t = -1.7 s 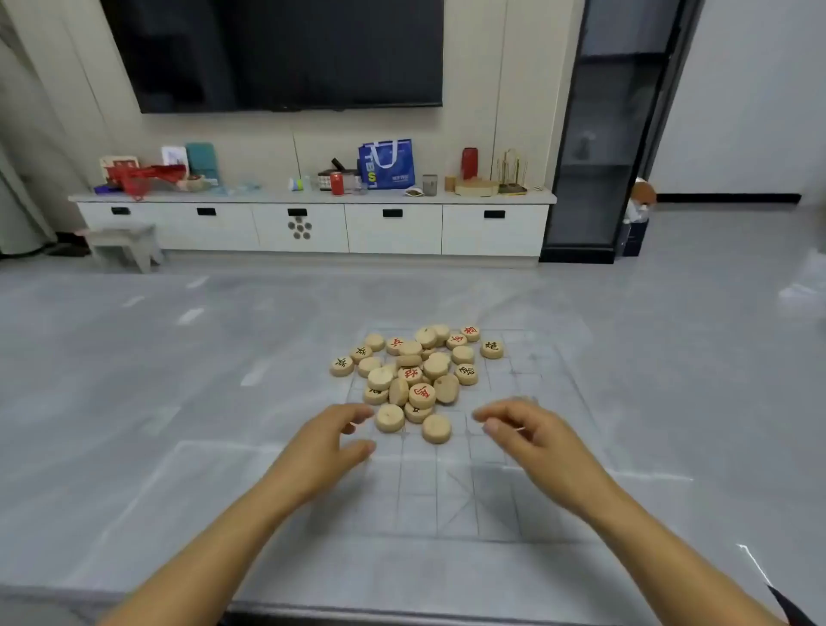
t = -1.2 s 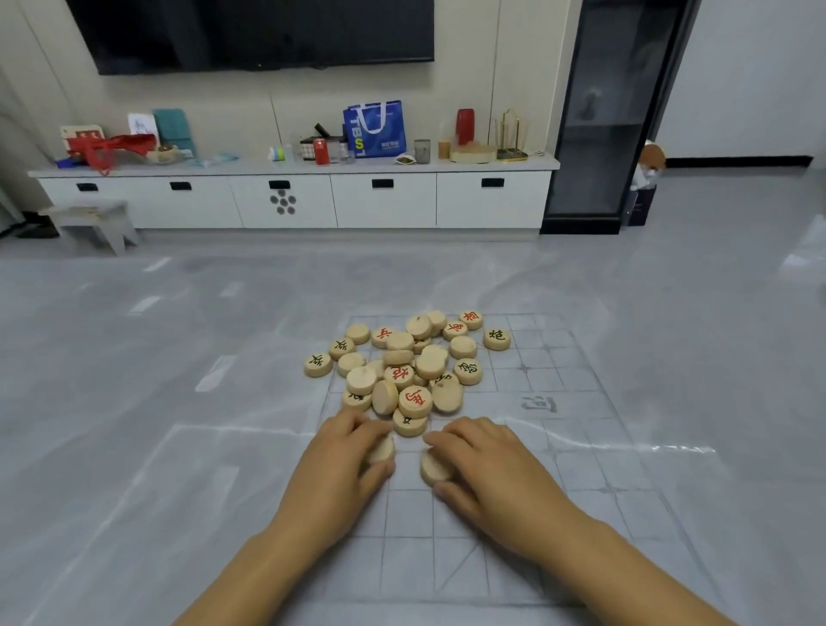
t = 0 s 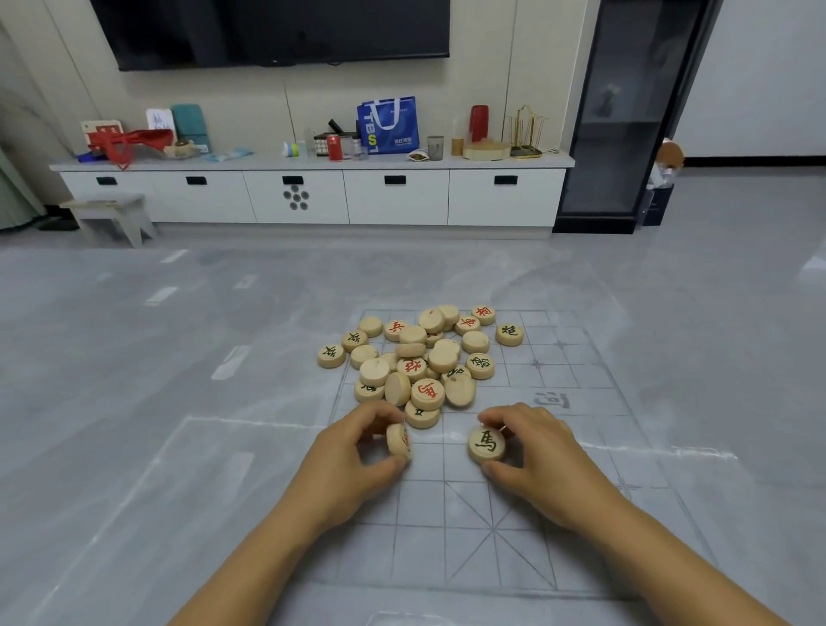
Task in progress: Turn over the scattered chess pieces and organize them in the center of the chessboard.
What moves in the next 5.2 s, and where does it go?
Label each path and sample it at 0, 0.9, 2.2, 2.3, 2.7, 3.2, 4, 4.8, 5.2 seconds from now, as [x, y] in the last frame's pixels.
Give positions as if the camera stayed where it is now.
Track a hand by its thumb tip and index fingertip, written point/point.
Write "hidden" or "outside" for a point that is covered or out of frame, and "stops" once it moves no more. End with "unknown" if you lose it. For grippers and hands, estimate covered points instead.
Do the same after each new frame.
wooden red horse piece: [399, 441] [388, 462] stops
wooden black horse piece: [485, 444] [473, 465] stops
wooden red chariot piece: [396, 388] [383, 398] [397, 414] [400, 419] [400, 419] [415, 433] [426, 439] stops
wooden red soldier piece: [460, 388] [468, 403] [460, 428] stops
wooden red horse piece: [427, 392] [427, 392] [502, 391] [508, 402] [507, 418] [501, 429] [511, 445] stops
wooden black horse piece: [422, 414] [422, 414] [432, 411] [434, 420] [444, 460] stops
wooden black soldier piece: [374, 370] [374, 370] [374, 370] [374, 370] [370, 372] [391, 414] [379, 427] [391, 430] [389, 434]
wooden black soldier piece: [441, 358] [441, 358] [441, 358] [441, 358] [441, 358] [441, 358] [466, 363] [486, 411] [492, 413]
left hand: [407, 455]/[411, 421] [366, 403]/[392, 382] [465, 468]/[460, 400] [477, 481]/[476, 420] [372, 388]/[369, 355] [392, 436]/[391, 418] [373, 399]/[361, 435] [373, 412]/[387, 404] [367, 397]/[378, 380]
right hand: [472, 451]/[467, 403] [466, 400]/[474, 390] [486, 391]/[489, 360] [500, 399]/[498, 374] [512, 416]/[490, 392] [491, 427]/[475, 397] [459, 358]/[457, 368] [495, 391]/[482, 389] [406, 380]/[422, 372]

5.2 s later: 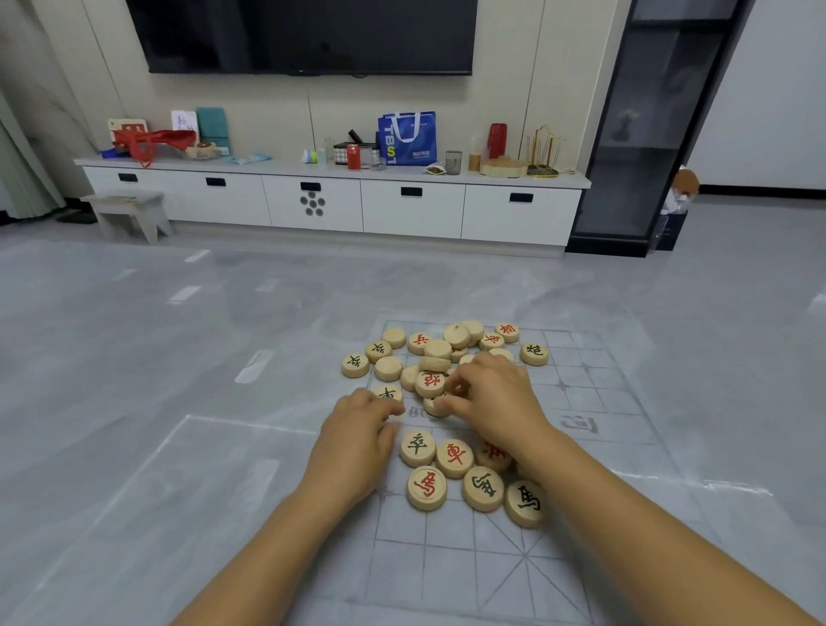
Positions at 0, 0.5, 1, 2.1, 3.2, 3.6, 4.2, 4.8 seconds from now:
wooden black chariot piece: [388, 396] [418, 415] [440, 426] stops
wooden black elephant piece: [436, 405] [470, 425] [495, 434] stops
wooden red soldier piece: hidden hidden hidden hidden [419, 382] [403, 399] [414, 412] [414, 412]
left hand: [394, 411]/[404, 394] [405, 417]/[427, 397] [417, 425]/[443, 392] [422, 417]/[426, 365] [425, 372]/[428, 352] [408, 408]/[406, 384] [384, 410]/[399, 387] [401, 369]/[394, 358]
right hand: [434, 395]/[448, 388] [459, 421]/[459, 396] [550, 386]/[525, 379] [476, 384]/[462, 362] [531, 408]/[531, 380] [539, 400]/[525, 380] [546, 398]/[526, 384] [495, 351]/[498, 342]

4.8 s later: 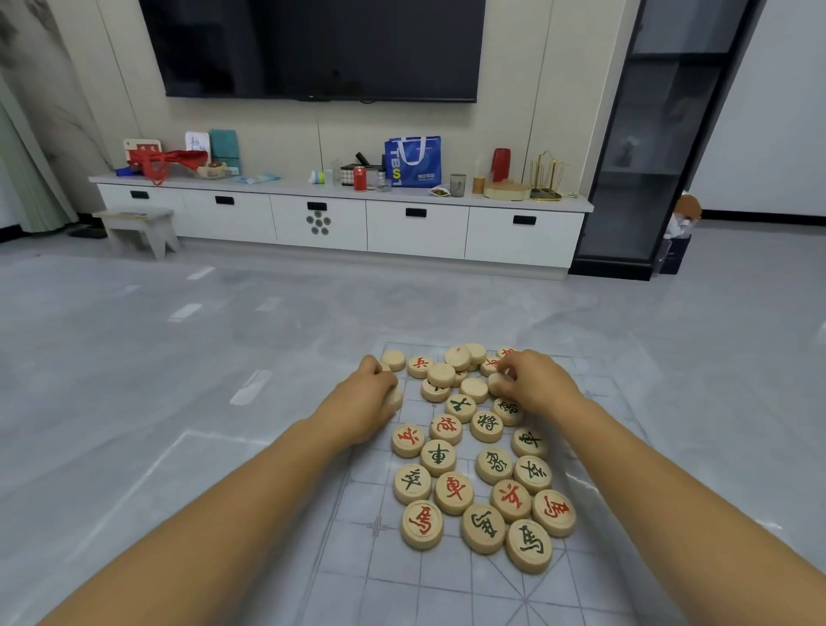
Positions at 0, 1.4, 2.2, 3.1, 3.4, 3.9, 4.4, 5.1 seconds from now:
wooden red advisor piece: [391, 399] [385, 461] stops
wooden black soldier piece: [498, 383] hidden [571, 436] stops
wooden black cannon piece: [474, 388] [465, 386] [604, 452] [582, 489] [580, 495] stops
wooden red elephant piece: [441, 374] [441, 374] [441, 374] [448, 374] [402, 377] [385, 428] [398, 432] [398, 432]
wooden red advisor piece: hidden hidden [459, 358] [459, 358] [459, 358] [459, 358] [456, 366] [601, 471]
left hand: [399, 394]/[393, 382] [370, 428]/[380, 410] [407, 420]/[413, 400] [451, 371]/[449, 350] [414, 383]/[407, 364] [370, 419]/[375, 403] [369, 416]/[379, 401] [400, 430]/[394, 406]
right hand: [496, 377]/[499, 367] [453, 383]/[470, 385] [594, 463]/[587, 446] [583, 459]/[575, 438] [579, 463]/[568, 438] [585, 430]/[576, 411] [468, 358]/[449, 344] [606, 453]/[597, 449]

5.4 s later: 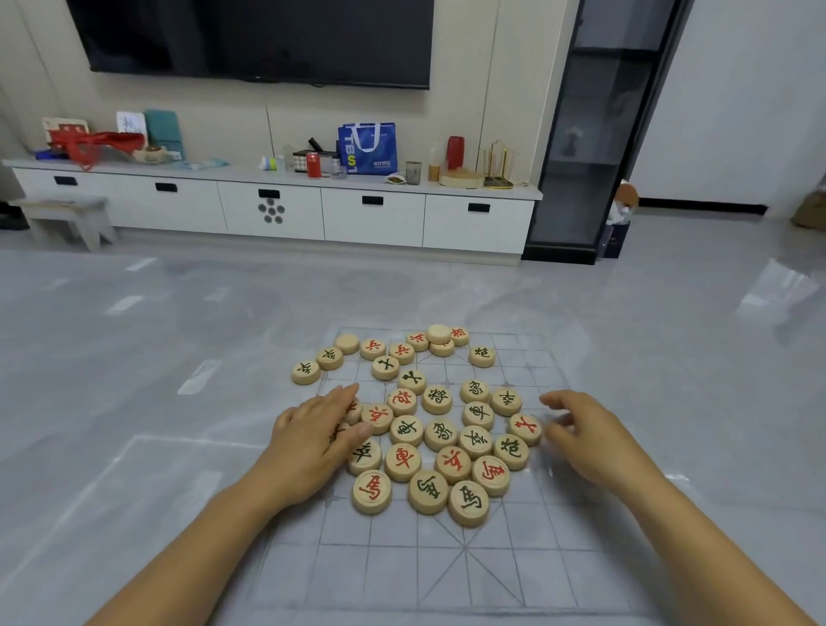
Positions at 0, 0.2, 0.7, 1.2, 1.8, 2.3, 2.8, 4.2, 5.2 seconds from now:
wooden red horse piece: [372, 492] [372, 492] [372, 492] [372, 492] [372, 492] [372, 492] [367, 486] [364, 477] [364, 477]
wooden red elephant piece: [348, 409] [348, 409] [348, 409] [348, 409] [348, 409] [348, 409] [366, 392] [371, 381] [371, 381]
wooden red advisor piece: [524, 428] [510, 427] [493, 417] stops
wooden red general piece: [439, 333] [439, 333] [439, 333] [457, 322] [542, 439] [533, 434] [527, 432] [518, 427] [518, 427]
wooden red cannon piece: [347, 343] [347, 343] [347, 343] [347, 343] [347, 343] [347, 343] [347, 343] [334, 349] [330, 411]
left hand: [364, 426]/[359, 379] [379, 435]/[373, 383] [347, 395]/[347, 376] [343, 390]/[343, 370] [378, 450]/[360, 384] [377, 493]/[362, 398] [388, 500]/[375, 389] [342, 347]/[333, 335] [378, 489]/[345, 379]
right hand: [547, 418]/[539, 390] [531, 428]/[517, 415] [483, 349]/[476, 337] [455, 333]/[457, 313] [533, 444]/[539, 420] [533, 434]/[530, 409] [519, 469]/[525, 413] [500, 469]/[519, 400] [509, 476]/[513, 401]

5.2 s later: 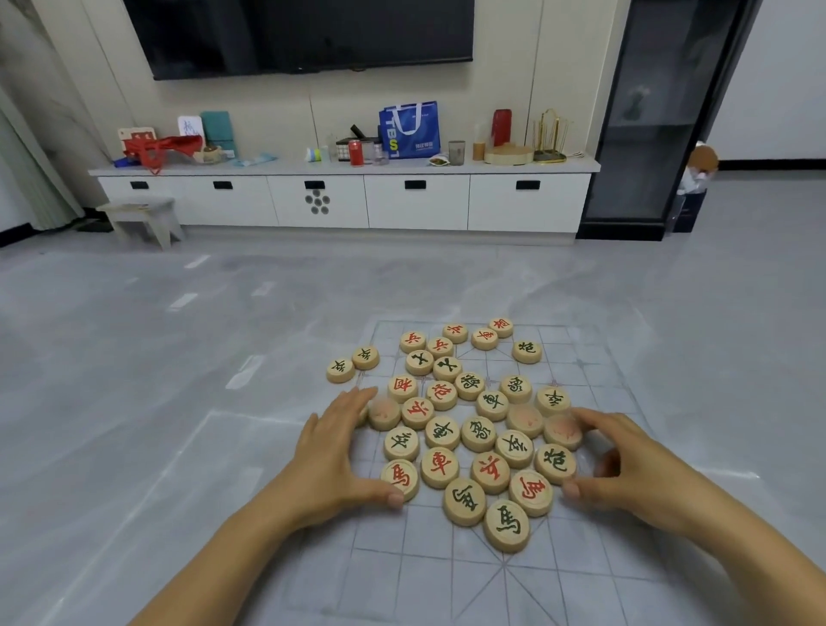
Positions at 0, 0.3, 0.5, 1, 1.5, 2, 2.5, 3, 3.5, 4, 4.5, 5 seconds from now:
wooden red horse piece: [399, 480] [399, 477] [396, 476] [383, 458] [372, 442] [359, 434] [318, 498] [268, 575] stops
wooden black horse piece: [507, 525] [507, 525] [484, 513] [472, 497] [472, 497] [472, 497] [472, 497] [488, 515] [498, 528] [380, 500] stops
wooden red chariot piece: [439, 466] [439, 466] [432, 464] [436, 465] [411, 444] [411, 444] [411, 444] [430, 464] [451, 487] [473, 509] [455, 514] [446, 524]
wooden red soldier piece: [490, 471] [490, 471] [487, 470] [475, 458] [475, 458] [475, 458] [475, 458] [461, 475] [470, 476] [480, 489] [489, 501] [500, 515]
wooden red horse piece: [530, 492] [530, 492] [528, 487] [517, 481] [515, 485] [516, 485] [513, 475] hidden hidden hidden [561, 502] [537, 490]
wooden black horse piece: [465, 501] [465, 501] [441, 504] [435, 499] [387, 465] [375, 461] [353, 473] stops
wooden black soldier piece: [401, 444] [401, 444] [401, 440] [397, 431] [392, 421] stops
wooden black chariot piece: [492, 404] [492, 404] [482, 396] stops
wooden red soldier piece: [417, 412] [417, 412] [422, 408] [418, 402] [418, 402] [418, 402] [418, 402] [418, 402] [418, 402] [418, 402] [418, 402] [373, 415]
wooden red advisor piece: [383, 413] [385, 408] [390, 407] [379, 398] [379, 398] [379, 398] [379, 398] [379, 398] [379, 398] [379, 398] [351, 418] [322, 438]
wooden black cannon piece: [555, 462] [553, 462] [551, 463] [542, 456] [542, 458] [557, 458] [572, 457] [588, 456] stops
wooden red advisor piece: [524, 419] [524, 419] [508, 413] [507, 406] stops
wooden red general piece: [563, 430] [557, 428] [543, 425] [538, 417] [545, 421] stops
left hand: [408, 500]/[378, 379] [414, 503]/[386, 378] [416, 505]/[390, 380] [481, 557]/[455, 412] [430, 507]/[387, 381] [387, 475]/[379, 416] [403, 463]/[404, 412] [444, 466]/[461, 437] [509, 572]/[517, 539] [357, 396]/[378, 377] [401, 390]/[415, 378] [427, 401]/[455, 393]
right hand: [554, 488]/[560, 403] [524, 556]/[541, 404] [499, 503]/[529, 393] [502, 510]/[522, 396] [517, 509]/[524, 404] [503, 497]/[485, 423] [517, 485]/[490, 442] [503, 512]/[465, 464] [518, 499]/[455, 448] [481, 566]/[451, 477] [481, 622]/[429, 483] [481, 542]/[444, 449]

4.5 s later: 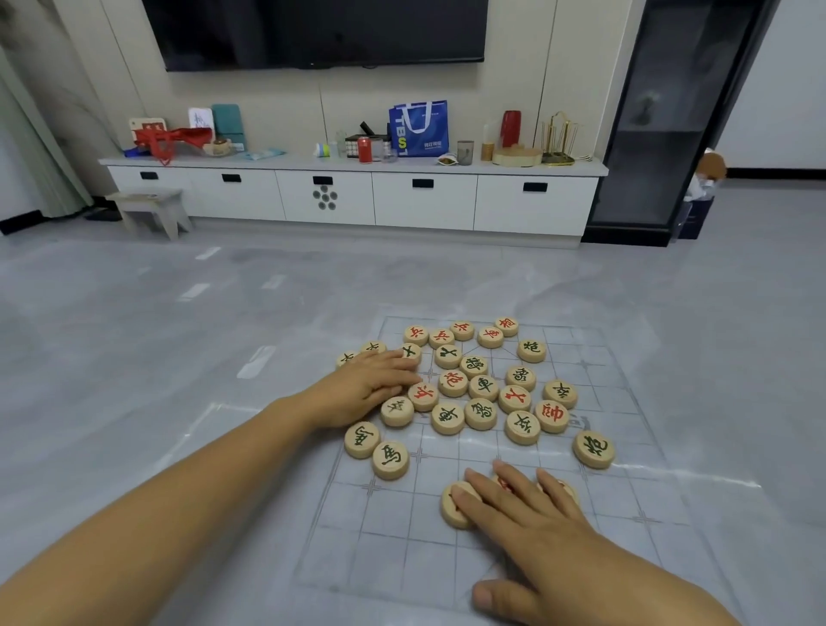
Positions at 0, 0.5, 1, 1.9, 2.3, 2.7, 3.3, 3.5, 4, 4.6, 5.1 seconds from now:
wooden red horse piece: [280, 555] [280, 555] [280, 555] [280, 555] [280, 555] [280, 555] [326, 544] [341, 541] [374, 533] hidden hidden
wooden red chariot piece: [460, 505] [450, 515] [450, 515] [450, 515] [450, 515] [450, 515] [452, 521] [448, 514] [461, 523] [515, 545] [516, 546]
wooden red soldier piece: [495, 491] [505, 504] [505, 504] [505, 504] [505, 504] [505, 504] [505, 504] [505, 504] [505, 504] [528, 504] [528, 504]
wooden red horse piece: [563, 494] [540, 481] [524, 471] stops
wooden red cannon piece: [453, 382] [454, 382] [368, 375] [340, 442] [340, 442] [340, 442] [389, 445] hidden hidden hidden hidden
wooden red soldier piece: [423, 396] [382, 407] [333, 419] [312, 530] [312, 530] [312, 530] [381, 509] [406, 480] [430, 490] [490, 484] [482, 472]
wooden red advisor piece: [363, 408] [334, 427] [308, 444] [338, 546] [338, 546] [338, 546] [364, 540] [395, 514] [411, 535] [485, 579] [485, 574]
wooden red elephant piece: hidden hidden hidden [123, 492] [219, 446] [350, 451] hidden hidden hidden hidden hidden
wooden red advisor piece: [515, 399] [515, 399] [515, 399] [515, 399] [515, 399] [515, 399] [515, 399] [515, 399] [515, 399] [542, 389] hidden
left hand: [409, 384]/[422, 373] [434, 395]/[461, 389] [354, 389]/[385, 380] [291, 441]/[315, 429] [214, 474]/[206, 429] [368, 449]/[365, 421] [410, 571]/[413, 435] [437, 539]/[430, 423] [426, 580]/[413, 458] [536, 604]/[519, 492] [521, 589]/[500, 456]
right hand: [485, 602]/[435, 473] [487, 528]/[451, 441] [445, 527]/[434, 474] [445, 546]/[441, 493] [444, 548]/[439, 489] [445, 546]/[441, 492] [442, 536]/[444, 513] [448, 528]/[437, 479] [548, 443]/[517, 382] [554, 447]/[520, 388] [534, 409]/[517, 378]

